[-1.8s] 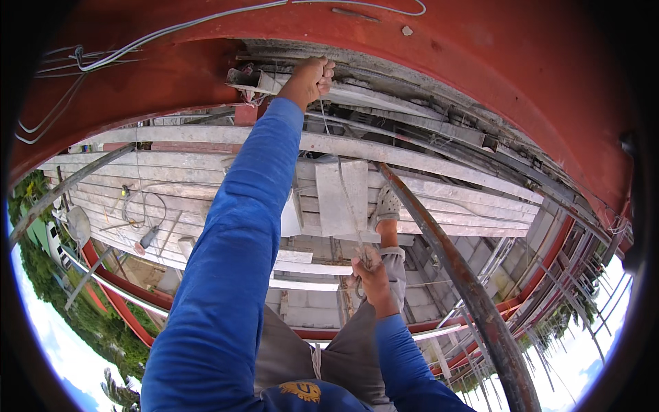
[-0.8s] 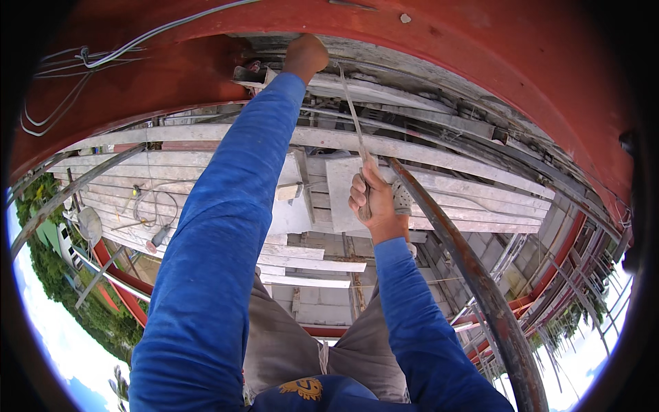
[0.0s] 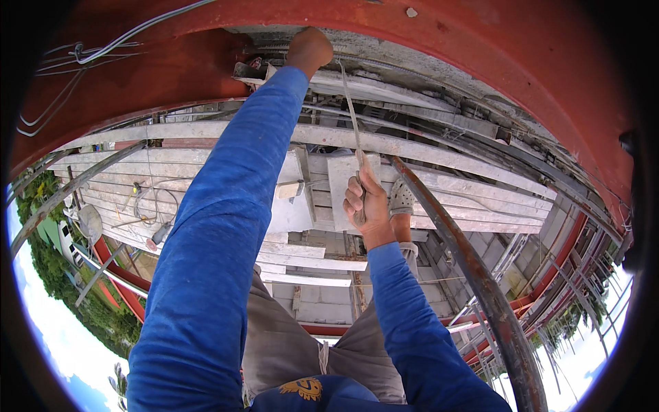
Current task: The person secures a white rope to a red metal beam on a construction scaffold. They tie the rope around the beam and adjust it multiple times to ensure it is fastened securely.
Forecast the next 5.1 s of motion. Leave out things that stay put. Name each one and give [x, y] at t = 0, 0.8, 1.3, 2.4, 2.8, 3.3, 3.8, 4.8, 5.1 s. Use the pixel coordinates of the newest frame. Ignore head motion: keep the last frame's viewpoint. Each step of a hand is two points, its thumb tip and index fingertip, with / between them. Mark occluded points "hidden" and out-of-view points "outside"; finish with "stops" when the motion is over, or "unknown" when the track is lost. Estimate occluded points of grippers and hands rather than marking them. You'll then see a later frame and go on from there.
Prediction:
bent rebar hook tool: [357, 139] [341, 155] [353, 145] [354, 134] [366, 131] [371, 130] [376, 124] [387, 109] [395, 94]
thin tie wire: [336, 59] [344, 61] [339, 68] [347, 74] [345, 74] [343, 78] [345, 67] [347, 50] [352, 48]
left hand: [325, 46]/[319, 45] [339, 58]/[341, 56] [340, 70]/[339, 63] [327, 57]/[326, 42] [332, 50]/[331, 44] [333, 53]/[334, 42] [338, 50]/[333, 41] [344, 52]/[342, 41] [346, 52]/[344, 41]
right hand: [368, 169]/[359, 154] [342, 186]/[337, 168] [361, 190]/[351, 170] [343, 183]/[364, 155] [354, 176]/[369, 150] [369, 173]/[378, 146] [376, 161]/[378, 140] [392, 141]/[394, 119] [407, 128]/[402, 103]

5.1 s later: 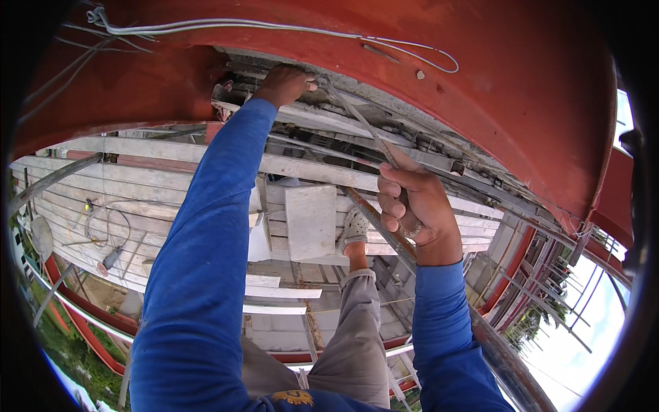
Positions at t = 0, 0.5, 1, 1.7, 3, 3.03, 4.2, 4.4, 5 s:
bent rebar hook tool: [373, 136] [355, 126] [331, 137] [340, 140] [330, 163] [336, 160] [322, 162] [297, 167] [303, 174]
thin tie wire: [319, 80] [316, 80] [313, 89] [315, 92] [317, 94] [321, 94] [306, 92] [304, 91] [316, 98]
right hand: [386, 169]/[376, 143] [377, 171]/[376, 132] [355, 208]/[352, 158] [362, 203]/[361, 156] [326, 213]/[333, 211] [333, 211]/[339, 211] [337, 187]/[320, 174] [309, 183]/[288, 167] [298, 217]/[298, 220]

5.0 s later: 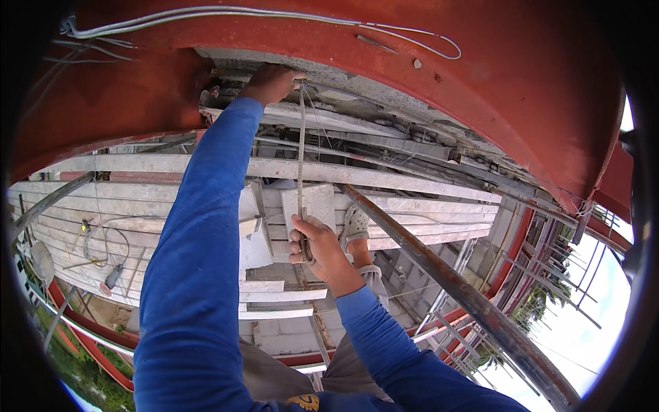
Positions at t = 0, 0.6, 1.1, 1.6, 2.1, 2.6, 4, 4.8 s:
bent rebar hook tool: [301, 175] [356, 149] [354, 143] [320, 146] [276, 144] [309, 164] [327, 157] [339, 185]
thin tie wire: [308, 97] [305, 87] [293, 90] [288, 90] [296, 90] [303, 94] [314, 91] [312, 83]
left hand: [298, 84]/[304, 73] [300, 85]/[303, 74] [300, 86]/[304, 75] [290, 86]/[291, 70] [268, 107]/[300, 82] [294, 98]/[292, 76] [317, 89]/[302, 74] [312, 86]/[295, 67]
right hand: [299, 220]/[299, 223] [376, 200]/[372, 187] [374, 198]/[378, 162] [330, 219]/[347, 175] [275, 182]/[253, 177] [314, 214]/[322, 211] [335, 203]/[342, 196] [349, 214]/[351, 217]

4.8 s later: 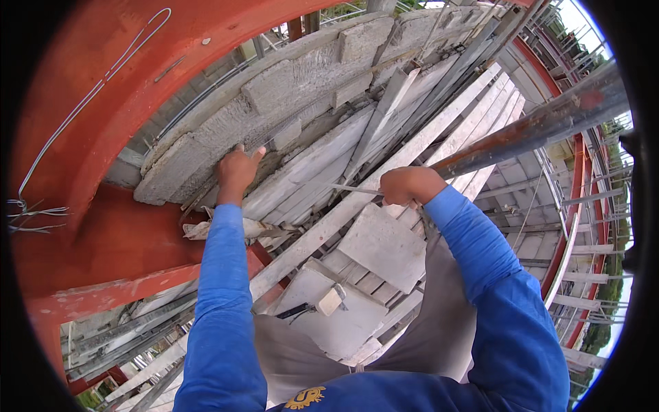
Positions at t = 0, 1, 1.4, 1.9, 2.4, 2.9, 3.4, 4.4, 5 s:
bent rebar hook tool: [362, 191] [427, 257] [517, 355] [534, 357] [422, 335] [425, 258] [426, 214] [424, 212] [421, 221]
thin tie wire: [264, 146] hidden hidden hidden hidden [240, 130] [228, 140] [249, 149] [247, 149]
left hand: [264, 147]/[243, 149] [245, 127]/[237, 117] [257, 130]/[248, 123] [264, 130]/[254, 126] [254, 133]/[241, 122] [240, 140]/[230, 127] [231, 146]/[219, 134] [255, 152]/[234, 152] [251, 152]/[236, 154]
right hand: [395, 203]/[401, 203] [389, 314]/[398, 306] [458, 372]/[453, 371] [482, 380]/[480, 380] [408, 358]/[412, 362] [412, 286]/[418, 290] [415, 237]/[422, 242] [415, 236]/[423, 237] [371, 239]/[380, 221]

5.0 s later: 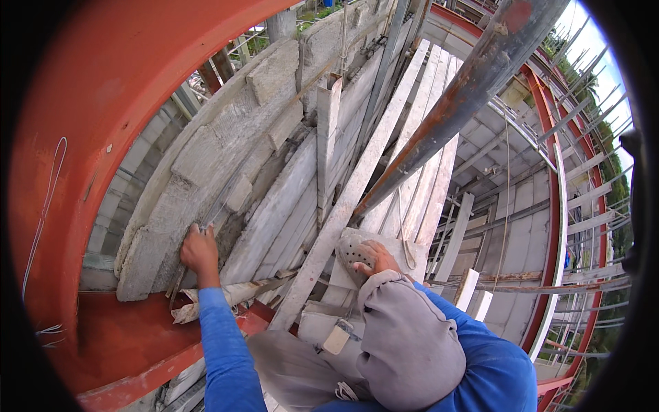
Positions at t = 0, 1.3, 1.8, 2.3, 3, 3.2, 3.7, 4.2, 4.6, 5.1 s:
thin tie wire: [206, 225] [186, 217] [182, 216] [183, 219] [185, 219] [186, 220] [186, 220] [185, 221] [183, 219] [179, 218]
left hand: [210, 226]/[198, 233] [196, 221]/[175, 217] [195, 221]/[175, 215] [194, 223]/[172, 217] [196, 223]/[173, 217] [197, 224]/[174, 218] [194, 223]/[175, 218] [195, 222]/[173, 216] [194, 222]/[171, 215] [192, 223]/[168, 214]
right hand: [358, 267]/[360, 246] [440, 292]/[442, 294] [430, 301]/[432, 306] [423, 305]/[425, 310] [431, 298]/[434, 299] [432, 301]/[434, 305] [429, 310]/[428, 312] [430, 309]/[430, 311] [430, 305]/[430, 307] [425, 296]/[426, 299]

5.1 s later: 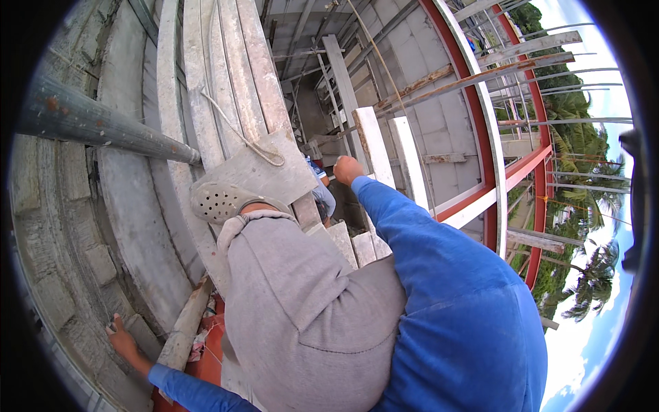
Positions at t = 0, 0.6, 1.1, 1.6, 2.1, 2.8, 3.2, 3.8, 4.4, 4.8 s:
thin tie wire: [110, 319] [113, 319] [115, 312] [116, 305] [114, 293] [112, 293] [109, 290] [107, 282] [109, 284] [110, 286]
left hand: [116, 313]/[106, 325] [118, 311]/[108, 323] [118, 310]/[117, 320] [119, 306]/[119, 314] [118, 297]/[119, 304] [116, 298]/[115, 301] [113, 298]/[114, 299] [108, 294]/[110, 290] [112, 288]/[115, 285] [112, 295]/[115, 293]
right hand: [336, 165]/[339, 166] [313, 135]/[317, 142] [226, 225]/[212, 206] [229, 213]/[209, 202] [231, 201]/[210, 195] [231, 194]/[211, 191] [230, 191]/[211, 188] [226, 181]/[209, 178] [229, 180]/[210, 176] [232, 183]/[213, 179]

